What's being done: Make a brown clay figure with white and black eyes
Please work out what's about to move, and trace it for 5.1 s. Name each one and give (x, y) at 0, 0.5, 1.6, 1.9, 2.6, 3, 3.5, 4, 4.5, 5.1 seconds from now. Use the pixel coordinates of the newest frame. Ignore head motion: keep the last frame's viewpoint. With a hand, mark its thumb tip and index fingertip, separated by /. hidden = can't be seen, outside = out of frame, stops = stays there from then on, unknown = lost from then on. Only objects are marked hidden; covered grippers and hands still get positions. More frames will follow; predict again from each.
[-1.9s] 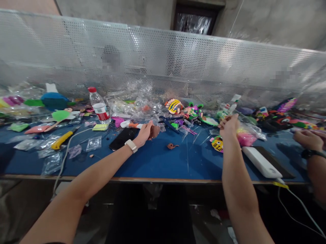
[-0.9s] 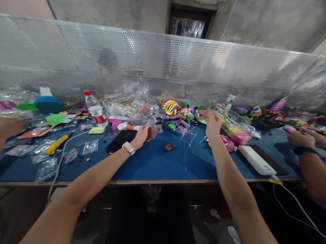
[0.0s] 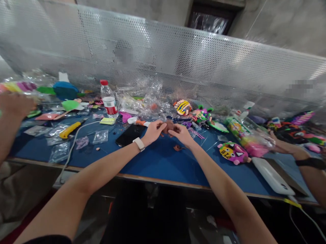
left hand: (167, 123)/(166, 127) (164, 122)/(163, 122) (167, 125)/(165, 122) (168, 125)/(166, 122) (171, 126)/(168, 128) (170, 125)/(164, 133) (170, 126)/(165, 134) (170, 130)/(172, 128) (169, 126)/(171, 123) (169, 124)/(171, 127)
right hand: (168, 131)/(169, 130) (171, 128)/(172, 127) (172, 125)/(176, 125) (172, 126)/(173, 126) (172, 125)/(171, 125) (170, 128)/(171, 125) (170, 127)/(171, 125) (172, 124)/(170, 127) stops

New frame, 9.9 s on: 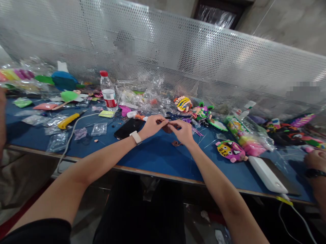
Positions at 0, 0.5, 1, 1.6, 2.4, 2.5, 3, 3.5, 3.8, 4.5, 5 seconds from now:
large brown clay disc: (168, 127) (167, 126) (168, 126) (171, 124) (171, 122) (171, 122) (170, 122) (170, 120) (171, 120) (169, 121) (172, 120)
left hand: (168, 120)/(168, 124) (168, 121)/(169, 122) (169, 121)/(170, 121) (169, 122)/(170, 122) (169, 121)/(170, 120) (169, 121)/(169, 122) (170, 121)/(166, 124) (169, 121)/(165, 126) (170, 120)/(166, 124) (165, 114)/(164, 121) (167, 116)/(166, 120)

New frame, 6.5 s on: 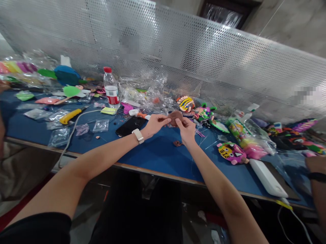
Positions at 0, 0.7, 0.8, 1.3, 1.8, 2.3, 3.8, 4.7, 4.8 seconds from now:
large brown clay disc: (175, 119) (178, 118) (178, 118) (173, 121) (172, 121) (172, 119) (165, 135) stops
small brown clay scrap: (177, 143) (177, 143) (177, 143) (177, 143) (177, 143) (177, 143) (172, 122) stops
left hand: (172, 120)/(171, 123) (173, 125)/(177, 111) (173, 126)/(178, 111) (169, 117)/(172, 113) (172, 118)/(173, 119) (171, 119)/(170, 120) (173, 125)/(174, 124) (173, 124)/(170, 126) (171, 122)/(169, 125)
right hand: (176, 118)/(176, 119) (179, 117)/(177, 118) (179, 117)/(177, 118) (173, 121)/(172, 121) (178, 121)/(174, 119) (176, 119)/(176, 117) (173, 124)/(173, 122) (172, 125)/(170, 124) (174, 123)/(172, 123)

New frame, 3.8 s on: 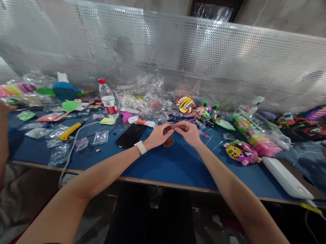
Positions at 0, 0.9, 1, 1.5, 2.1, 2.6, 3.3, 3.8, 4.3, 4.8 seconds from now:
large brown clay disc: (168, 142) (168, 142) (168, 142) (168, 142) (168, 142) (168, 142) (173, 137) (170, 128) (172, 128) (168, 128)
left hand: (174, 130)/(175, 128) (174, 128)/(172, 130) (172, 127)/(171, 130) (169, 125)/(169, 127) (166, 128)/(166, 132) (166, 136)/(165, 138) (172, 136)/(173, 135) (171, 126)/(172, 126) (173, 131)/(174, 125) (169, 129)/(174, 124)
right hand: (174, 129)/(174, 126) (173, 130)/(171, 129) (175, 127)/(173, 127) (176, 126)/(175, 120) (196, 114)/(196, 115) (185, 123)/(185, 126) (182, 120)/(179, 125) (176, 127)/(174, 126) (175, 128)/(172, 127) (188, 121)/(183, 121)

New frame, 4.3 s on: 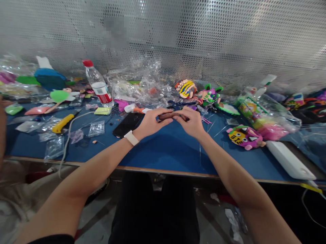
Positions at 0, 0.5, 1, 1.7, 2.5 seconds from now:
left hand: (172, 118)/(173, 112) (167, 116)/(173, 110) (168, 117)/(173, 112) (168, 118)/(172, 115) (168, 118)/(170, 118)
right hand: (174, 115)/(171, 114) (189, 107)/(183, 107) (187, 109)/(178, 103) (172, 118)/(167, 116) (170, 119)/(167, 117)

